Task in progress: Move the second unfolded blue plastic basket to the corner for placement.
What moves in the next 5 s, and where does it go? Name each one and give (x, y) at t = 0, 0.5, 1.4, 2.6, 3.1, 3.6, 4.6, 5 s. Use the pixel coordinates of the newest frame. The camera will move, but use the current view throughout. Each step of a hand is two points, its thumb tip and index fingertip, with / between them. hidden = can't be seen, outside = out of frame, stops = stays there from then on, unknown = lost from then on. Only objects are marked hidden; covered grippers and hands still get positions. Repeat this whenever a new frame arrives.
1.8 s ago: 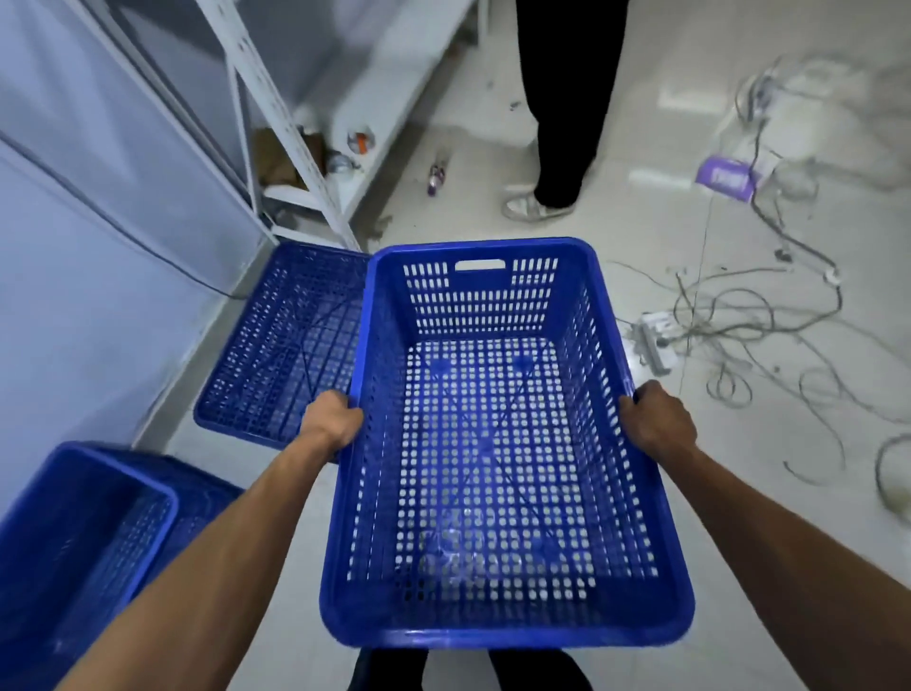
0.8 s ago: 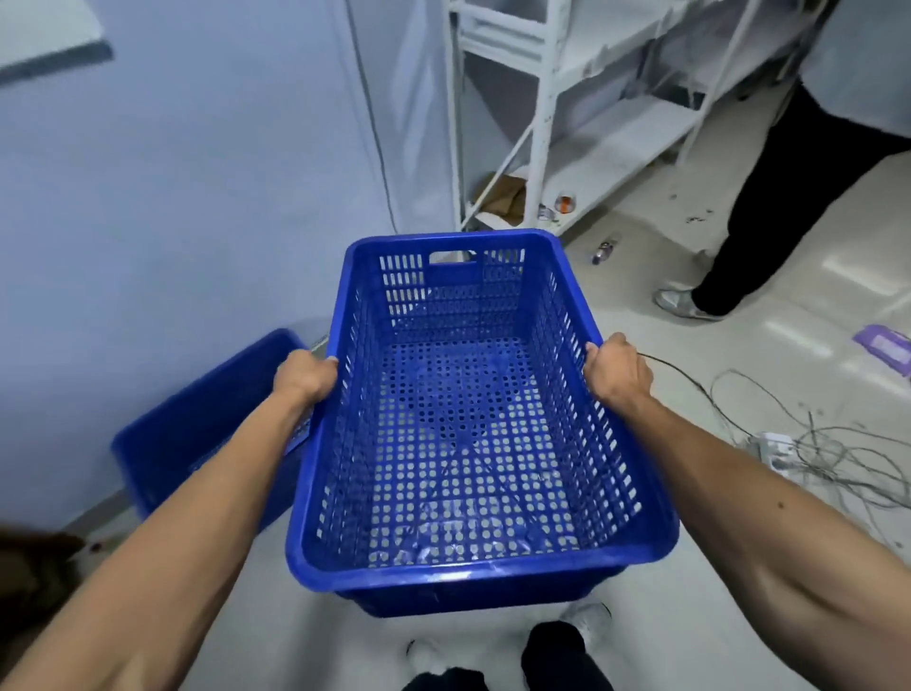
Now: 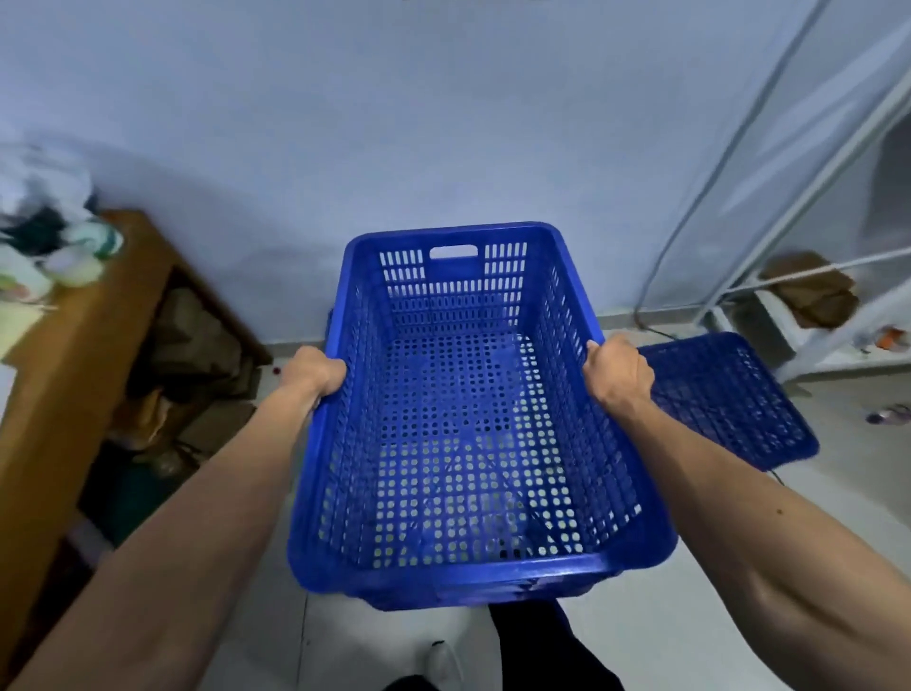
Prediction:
blue perforated plastic basket: (467, 410) (428, 360) (411, 346) (409, 336) (406, 334) (407, 293) stops
left hand: (339, 367)/(325, 374) (325, 373)/(318, 387) (355, 374)/(359, 383) (345, 381)/(341, 369) (321, 368)/(328, 376) (365, 356)/(374, 358) (369, 359)/(381, 352) (360, 368)/(368, 352)
right hand: (595, 343)/(608, 358) (498, 291)/(506, 288) (463, 276)/(466, 266) (405, 421)/(399, 399) (413, 415)/(407, 401) (473, 339)/(460, 335) (491, 353)/(474, 341) (491, 355)/(474, 338)

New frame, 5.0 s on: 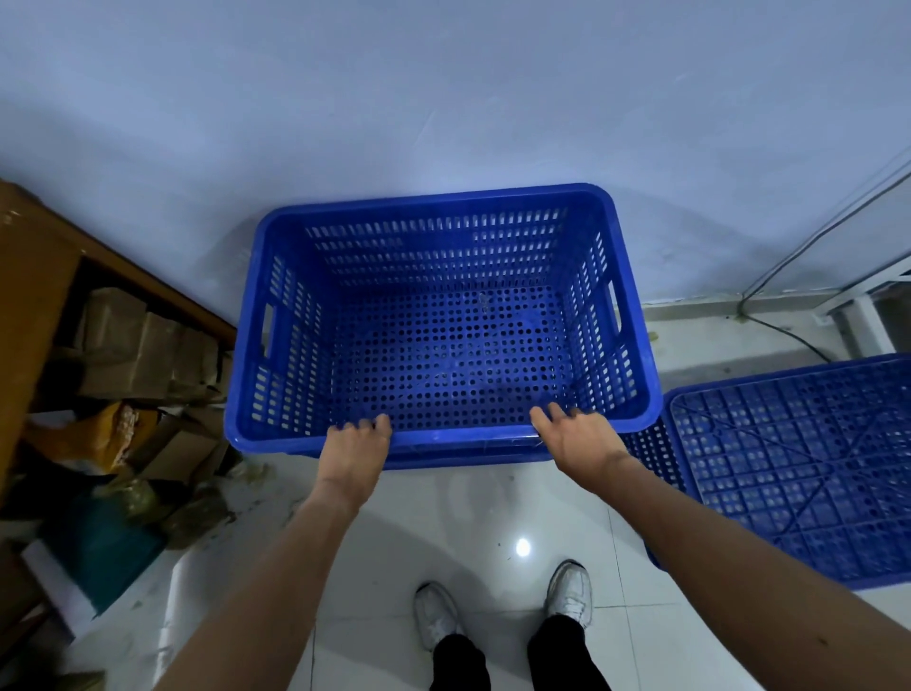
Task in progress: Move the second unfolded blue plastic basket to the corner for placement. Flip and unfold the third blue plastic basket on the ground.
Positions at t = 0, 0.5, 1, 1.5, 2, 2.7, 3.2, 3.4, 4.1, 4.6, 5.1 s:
blue perforated plastic basket: (441, 331) (438, 334) (405, 280) stops
blue perforated plastic basket: (794, 463) (794, 463) (794, 463) (794, 463) (794, 463) (794, 463) (794, 463) (794, 463) (798, 472) (795, 500) (827, 607)
left hand: (359, 455)/(371, 424) (400, 464)/(397, 427) (515, 522)/(506, 476) (776, 638)/(744, 582) outside outside (830, 425)/(812, 426) (784, 413)/(773, 402) (744, 406)/(733, 380) (739, 434)/(712, 412) (774, 525)/(766, 503)
right hand: (572, 438)/(542, 405) (590, 454)/(580, 418) (706, 637)/(702, 588) outside outside outside (895, 619)/(890, 637) (835, 598)/(844, 618) (846, 573)/(842, 591) (846, 620)/(850, 630) outside

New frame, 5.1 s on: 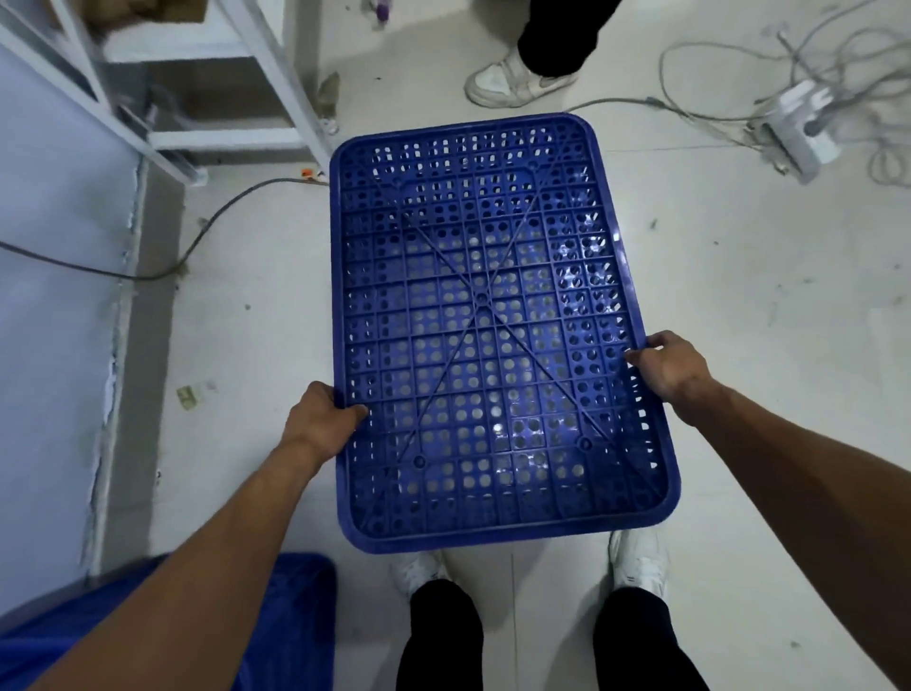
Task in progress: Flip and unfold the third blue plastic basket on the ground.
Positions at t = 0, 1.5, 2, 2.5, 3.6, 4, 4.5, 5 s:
blue perforated plastic basket: (487, 321) (647, 301) (622, 293) (520, 298) (476, 322) (567, 315) (543, 303) (474, 321)
left hand: (367, 408)/(343, 401) (633, 340)/(637, 322) (728, 314)/(700, 308) (428, 336)/(399, 349) (372, 458)/(355, 420) (461, 441)/(450, 408) (617, 369)/(615, 373) (461, 421)/(432, 395)
right hand: (627, 350)/(638, 346) (849, 340)/(854, 351) (715, 329)/(730, 344) (595, 331)/(593, 295) (598, 385)/(592, 375) (712, 388)/(705, 380) (663, 372)/(674, 357) (499, 382)/(490, 389)

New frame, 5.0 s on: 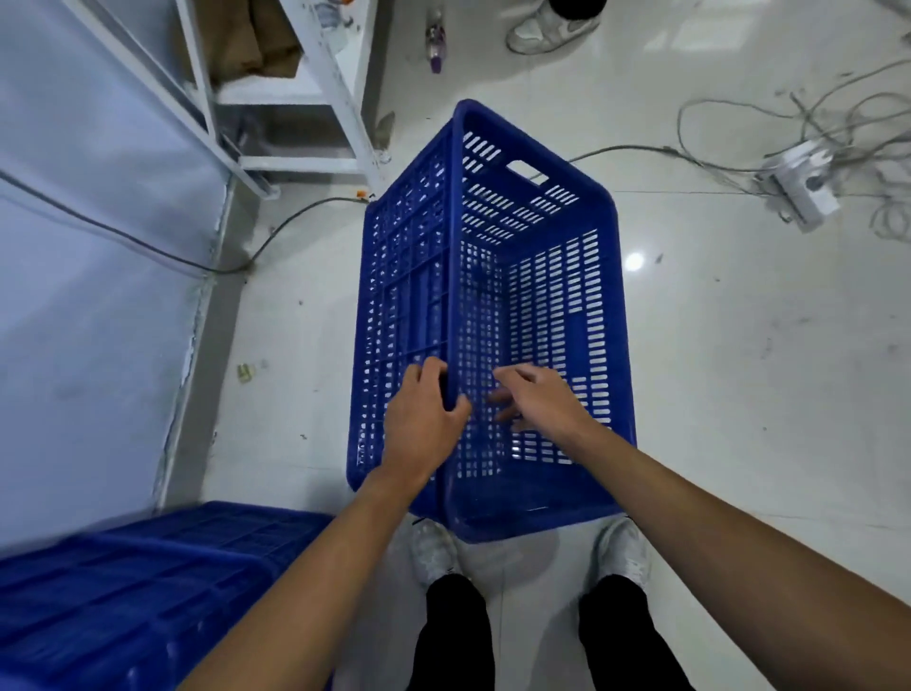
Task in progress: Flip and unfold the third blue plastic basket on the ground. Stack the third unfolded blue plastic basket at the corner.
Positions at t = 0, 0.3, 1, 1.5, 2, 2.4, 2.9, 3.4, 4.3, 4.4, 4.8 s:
blue perforated plastic basket: (487, 325) (441, 334) (403, 343) (406, 339) (408, 339) (416, 345) (472, 347) (658, 508) hidden hidden hidden
left hand: (466, 393)/(446, 373) (351, 394)/(332, 391) (301, 390)/(291, 385) (303, 324)/(298, 313) (305, 333)/(296, 323) (300, 338)/(294, 329) (242, 355)/(237, 335) (11, 580)/outside unknown
right hand: (496, 366)/(490, 373) (475, 396)/(480, 412) (469, 337)/(479, 334) (514, 316)/(537, 310) (514, 320)/(524, 314) (537, 313)/(549, 309) (706, 236)/(714, 238) outside unknown

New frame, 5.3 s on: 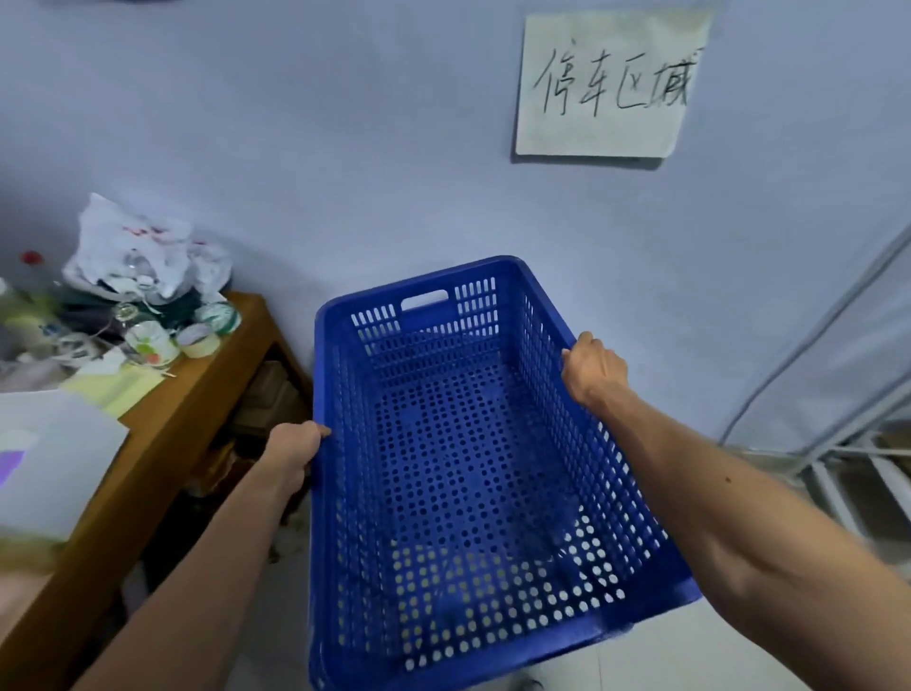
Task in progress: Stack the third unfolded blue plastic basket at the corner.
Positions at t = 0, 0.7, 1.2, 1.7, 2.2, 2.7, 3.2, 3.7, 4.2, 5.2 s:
blue perforated plastic basket: (467, 470) (465, 432) (464, 437) (428, 439) (430, 425) (451, 377) (481, 348) (483, 345) (473, 345) (462, 346)
left hand: (329, 428)/(321, 436) (335, 417)/(347, 431) (342, 408)/(296, 408) (339, 457)/(349, 412) (330, 411)/(340, 414) (379, 400)/(380, 401) (421, 385)/(419, 383) (425, 388)/(424, 382) (414, 387)/(415, 368) (414, 390)/(418, 375)
right hand: (571, 348)/(585, 352) (537, 330)/(546, 316) (471, 378)/(498, 373) (369, 499)/(388, 490) (397, 503)/(397, 483) (490, 444)/(488, 427) (536, 396)/(526, 374) (534, 396)/(536, 381) (531, 397)/(539, 380) (532, 414)/(549, 395)

